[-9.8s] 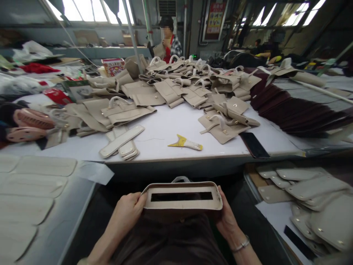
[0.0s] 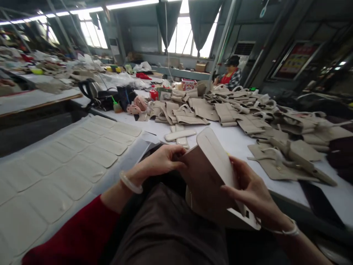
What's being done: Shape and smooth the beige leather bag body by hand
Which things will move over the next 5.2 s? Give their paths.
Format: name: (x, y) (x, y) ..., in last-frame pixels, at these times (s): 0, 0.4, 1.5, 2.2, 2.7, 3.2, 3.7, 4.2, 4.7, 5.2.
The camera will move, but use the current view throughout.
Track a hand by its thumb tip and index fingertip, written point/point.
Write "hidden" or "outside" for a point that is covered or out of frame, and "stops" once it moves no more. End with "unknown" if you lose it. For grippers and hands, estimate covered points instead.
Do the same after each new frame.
beige leather bag body: (218, 215) (218, 215) (218, 204) (214, 205) (221, 189) (211, 194) (213, 199) (214, 198) (216, 198) (217, 195)
beige bag lining with oval base: (211, 171) (229, 162) (220, 184) (215, 195) (217, 190) (210, 191) (215, 193) (216, 193) (219, 193) (220, 192)
left hand: (187, 167)/(189, 162) (203, 165)/(205, 162) (187, 176)/(193, 176) (187, 177)/(195, 176) unknown
right hand: (222, 187)/(229, 158) (239, 186)/(249, 161) (230, 200)/(231, 174) (225, 196)/(218, 188) (214, 199)/(210, 182) (225, 200)/(215, 182) (217, 187)/(213, 181) (216, 187)/(211, 186) (215, 187)/(210, 183) (215, 184)/(210, 182)

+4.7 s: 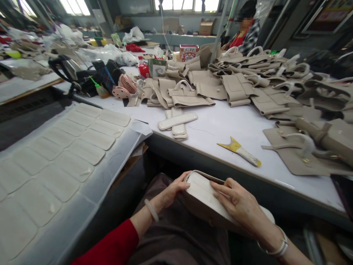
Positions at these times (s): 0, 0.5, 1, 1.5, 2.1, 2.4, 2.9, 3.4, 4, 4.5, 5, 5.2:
beige leather bag body: (218, 212) (219, 209) (223, 208) (224, 208) (222, 207) (236, 210) (232, 210) (225, 210) (224, 206) (221, 210) stops
beige bag lining with oval base: (222, 202) (223, 202) (227, 203) (229, 204) (233, 204) (237, 207) (233, 206) (234, 208) (224, 200) (222, 206) stops
left hand: (189, 187)/(196, 174) (193, 194)/(197, 172) (194, 195)/(197, 170) (194, 191)/(196, 170) (259, 241)/(270, 232) (269, 253)/(276, 236) (272, 246)/(273, 236) (270, 230)/(264, 231) (268, 230)/(262, 227) (273, 212)/(277, 221) (270, 216)/(274, 224) (269, 216)/(275, 226)
right hand: (217, 192)/(211, 185) (217, 190)/(211, 186) (202, 190)/(197, 188) (196, 187)/(191, 184) (256, 203)/(242, 207) unknown

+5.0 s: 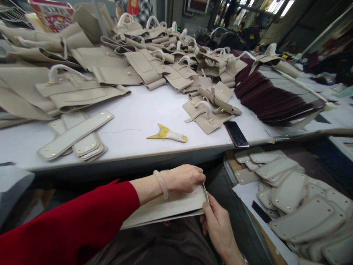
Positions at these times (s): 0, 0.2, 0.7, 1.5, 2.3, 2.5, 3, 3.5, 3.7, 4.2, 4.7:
left hand: (198, 183)/(202, 187) (197, 185)/(203, 188) (195, 193)/(206, 181) (193, 191)/(198, 179) (193, 191)/(202, 183) (194, 191)/(203, 183) (194, 192)/(199, 182) (193, 193)/(199, 183) (192, 194)/(199, 184) (190, 192)/(199, 185) (191, 191)/(199, 185)
right hand: (203, 201)/(199, 191) (204, 202)/(200, 191) (204, 202)/(200, 192) (207, 188)/(206, 198) (200, 179)/(190, 179) (201, 181)/(191, 181) (203, 185)/(194, 183) (202, 183)/(198, 192) (202, 185)/(199, 192) (204, 186)/(200, 193) (200, 188)/(192, 183)

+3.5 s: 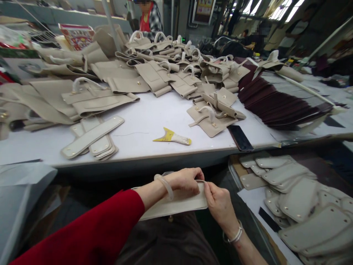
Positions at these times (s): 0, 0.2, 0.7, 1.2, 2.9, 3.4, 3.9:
beige leather bag body: (170, 206) (169, 207) (169, 206) (167, 207) (134, 195) (157, 205) (158, 211)
beige bag lining with oval base: (170, 203) (169, 204) (169, 204) (167, 204) (127, 197) (159, 198) (159, 206)
left hand: (196, 193)/(202, 184) (195, 193)/(202, 185) (193, 192)/(202, 186) (194, 191)/(202, 186) (115, 197)/(132, 187) (114, 204)/(128, 195) (115, 201)/(128, 193)
right hand: (205, 184)/(202, 192) (204, 185)/(202, 193) (207, 187)/(203, 194) (202, 188)/(195, 184) unknown

